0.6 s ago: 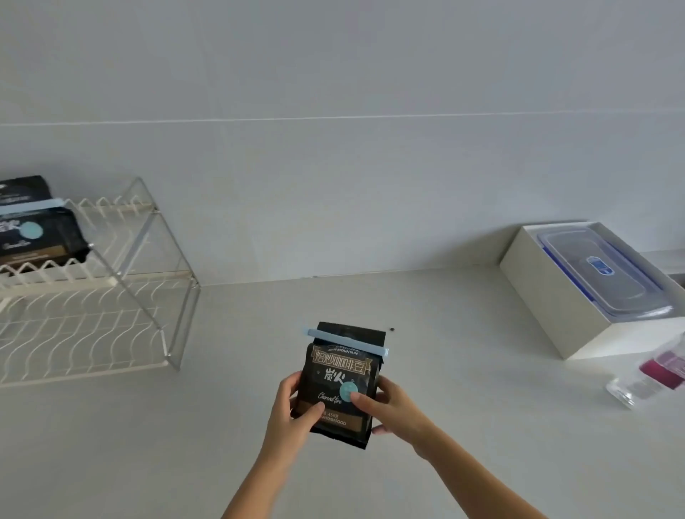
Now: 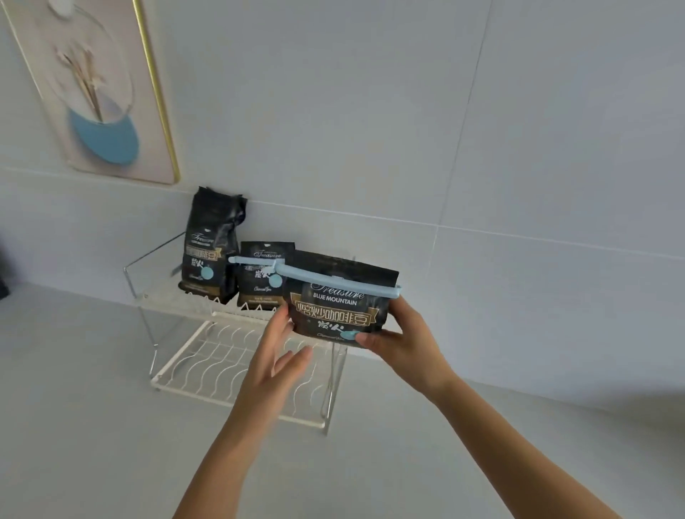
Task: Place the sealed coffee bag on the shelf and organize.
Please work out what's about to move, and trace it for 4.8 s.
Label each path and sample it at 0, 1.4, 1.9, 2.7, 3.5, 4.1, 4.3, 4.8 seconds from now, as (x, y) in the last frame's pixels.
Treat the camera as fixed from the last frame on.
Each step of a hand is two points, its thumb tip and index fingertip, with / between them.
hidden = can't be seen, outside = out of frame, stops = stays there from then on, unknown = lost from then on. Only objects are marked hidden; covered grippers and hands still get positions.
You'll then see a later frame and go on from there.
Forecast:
black coffee bag with blue clip: (338, 300) (305, 268) (311, 265) (311, 272) (316, 267) (315, 265) (317, 266) (310, 260)
short black coffee bag with blue clip: (263, 276) (263, 276) (263, 276) (271, 284) (271, 280) (272, 288) (271, 293) (256, 283)
left hand: (312, 347)/(292, 299) (291, 272)/(282, 251) (299, 267)/(293, 246) (271, 276)/(277, 226) (255, 273)/(264, 245) (252, 284)/(272, 258) (255, 288)/(270, 264) (251, 281)/(252, 250)
right hand: (358, 336)/(362, 294) (328, 274)/(338, 257) (334, 258)/(355, 239) (315, 256)/(326, 237) (331, 242)/(331, 237) (333, 243)/(334, 241) (334, 242)/(337, 241) (328, 242)/(333, 238)

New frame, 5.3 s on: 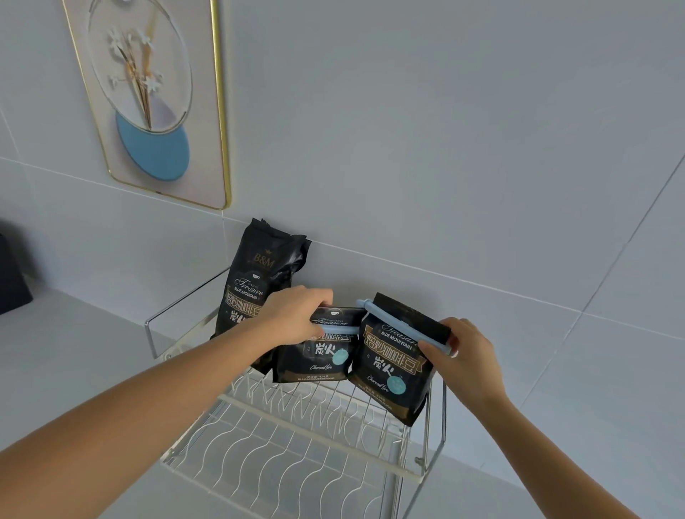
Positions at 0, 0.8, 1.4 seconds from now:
left hand: (325, 328)/(325, 311) (340, 333)/(352, 317) (345, 376)/(357, 312)
right hand: (422, 338)/(429, 331) (411, 365)/(395, 341) (405, 369)/(408, 317)

